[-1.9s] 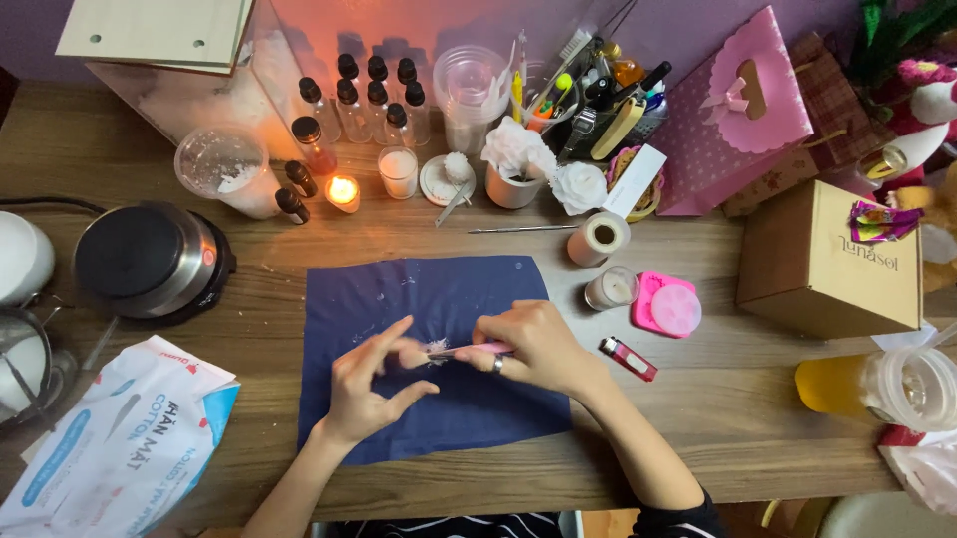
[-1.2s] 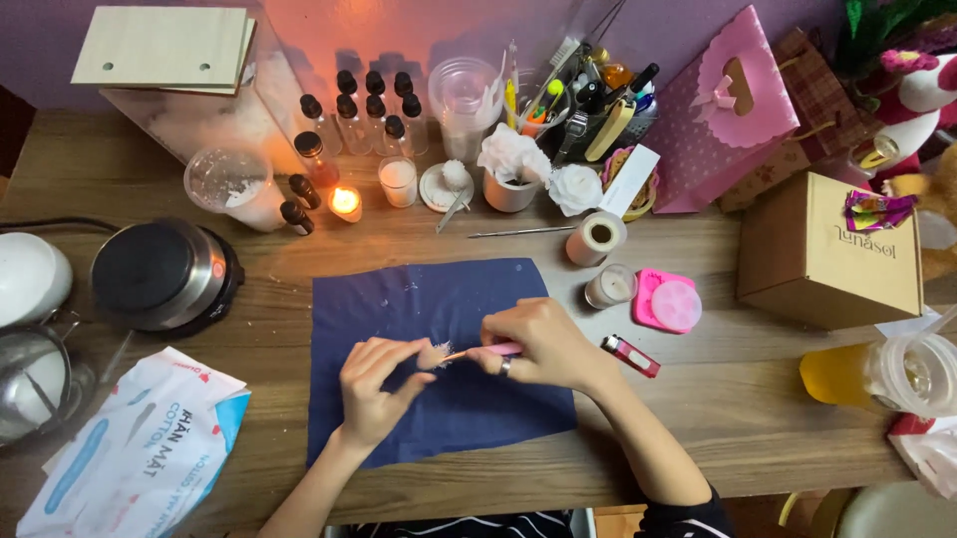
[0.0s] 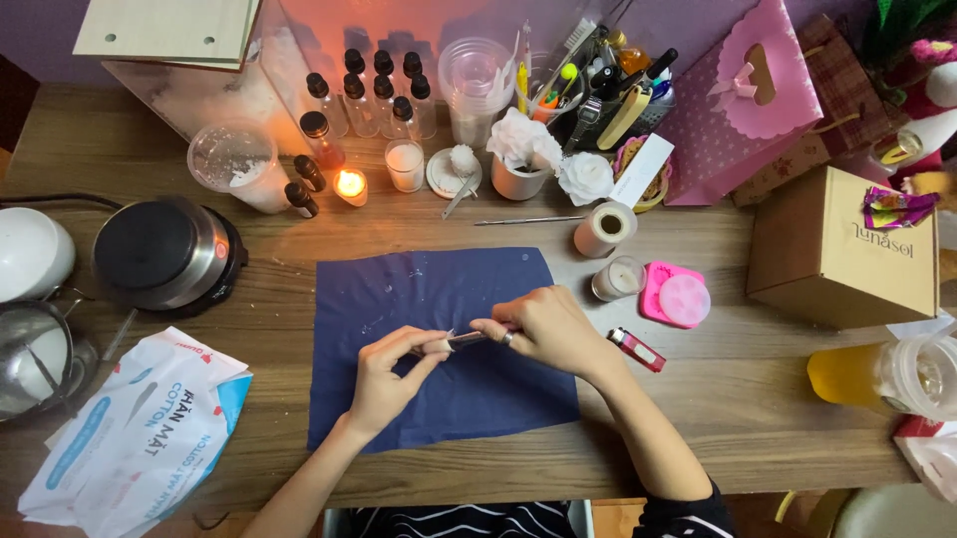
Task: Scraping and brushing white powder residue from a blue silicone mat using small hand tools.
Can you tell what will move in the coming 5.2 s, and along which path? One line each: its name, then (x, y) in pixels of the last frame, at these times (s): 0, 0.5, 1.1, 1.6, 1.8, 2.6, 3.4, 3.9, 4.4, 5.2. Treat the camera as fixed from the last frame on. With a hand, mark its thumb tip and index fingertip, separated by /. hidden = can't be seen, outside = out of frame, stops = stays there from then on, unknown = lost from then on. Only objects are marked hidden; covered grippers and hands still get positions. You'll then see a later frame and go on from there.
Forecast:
pink-handled makeup brush: (470, 338) (466, 332) (470, 329) (469, 335) (470, 337) (463, 339) (461, 358) (458, 345) (459, 349) (467, 338)
left hand: (443, 352)/(448, 334) (442, 349)/(446, 332) (440, 348)/(443, 331) (437, 345)/(440, 341) (437, 346)/(446, 338) (439, 350)/(441, 345) (429, 356)/(435, 346) (437, 356)/(435, 349) (430, 348)/(429, 333) (433, 346)/(436, 345)
right hand: (478, 325)/(510, 337) (478, 337)/(489, 324) (478, 331)/(492, 327) (475, 340)/(490, 334) (473, 341)/(486, 334) (456, 346)/(463, 341) (457, 362)/(452, 353) (447, 342)/(449, 343) (449, 348)/(455, 345) (446, 350)/(458, 345)

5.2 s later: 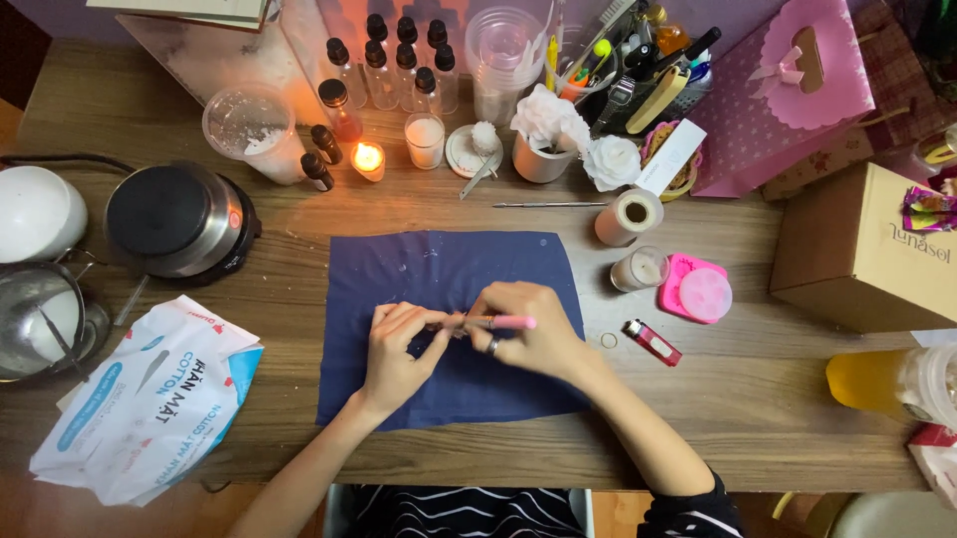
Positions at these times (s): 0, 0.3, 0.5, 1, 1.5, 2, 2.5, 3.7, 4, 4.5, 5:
pink-handled makeup brush: (486, 321) (477, 344) (497, 309) (481, 346) (490, 336) (495, 308) (490, 338) (487, 341) (486, 339) (487, 338) (491, 348)
left hand: (450, 327)/(453, 326) (453, 326)/(453, 325) (453, 325)/(454, 327) (457, 328)/(453, 328) (456, 330)/(455, 330) (455, 329)/(459, 331) (436, 340)/(431, 333) (444, 326)/(451, 328) (446, 332)/(449, 329) (446, 324)/(452, 330) (454, 333)/(456, 336)
right hand: (464, 332)/(477, 328) (454, 355)/(468, 349) (470, 316)/(489, 315) (452, 353)/(474, 349) (457, 345)/(480, 344) (469, 316)/(492, 318) (457, 348)/(474, 351) (455, 335)/(470, 335) (456, 332)/(468, 333) (458, 331)/(470, 331) (455, 344)/(476, 347)

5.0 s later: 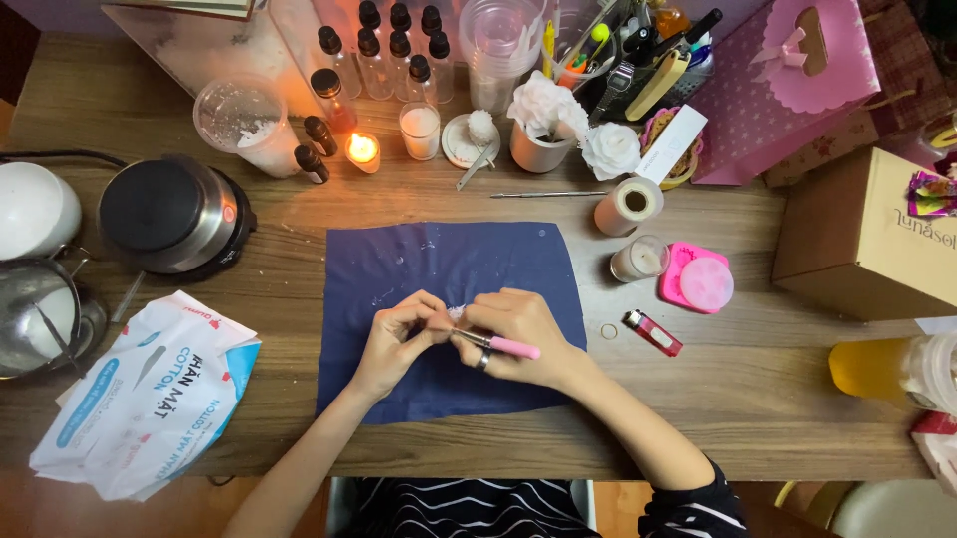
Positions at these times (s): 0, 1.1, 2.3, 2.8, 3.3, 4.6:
pink-handled makeup brush: (489, 342) (491, 344) (528, 347) (540, 349) (519, 396) (466, 392)
white and blue cotton tissue pack: (149, 396) (149, 396) (152, 430) outside (191, 371) (187, 370)
left hand: (452, 327)/(453, 331) (443, 322)/(436, 323) (67, 481)/(77, 506) outside (90, 410)/(104, 423) (442, 376)/(450, 383)
right hand: (452, 338)/(474, 341) (446, 342)/(462, 342) (482, 335)/(499, 335) (491, 342)/(507, 339) (484, 402)/(503, 393) (466, 388)/(467, 379)

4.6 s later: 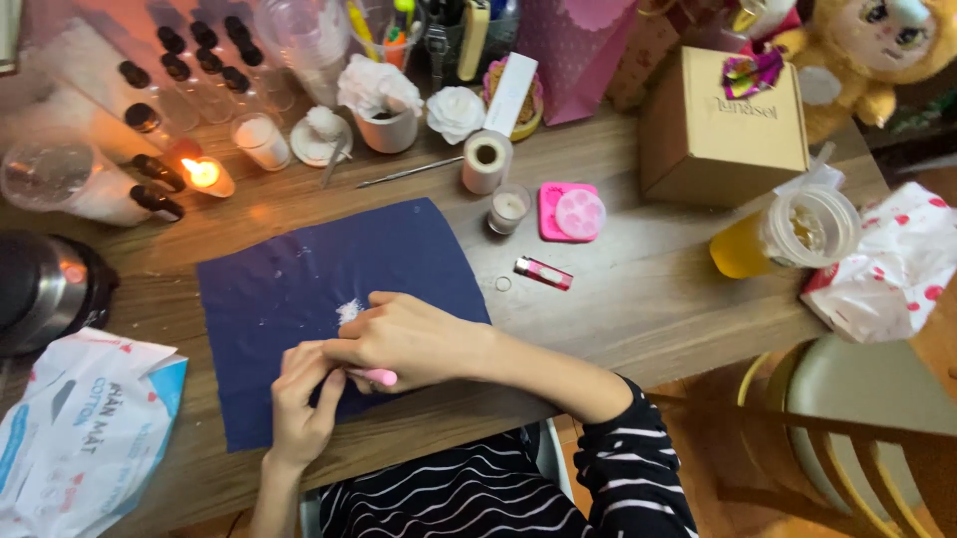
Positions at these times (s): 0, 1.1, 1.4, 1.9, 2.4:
left hand: (337, 366)/(352, 371) (345, 374)/(335, 366) (344, 373)/(337, 364) (347, 378)/(343, 371) (353, 380)/(346, 368)
right hand: (360, 369)/(356, 360) (359, 381)/(365, 368) (366, 377)/(370, 368) (359, 382)/(381, 377) (359, 382)/(381, 373)

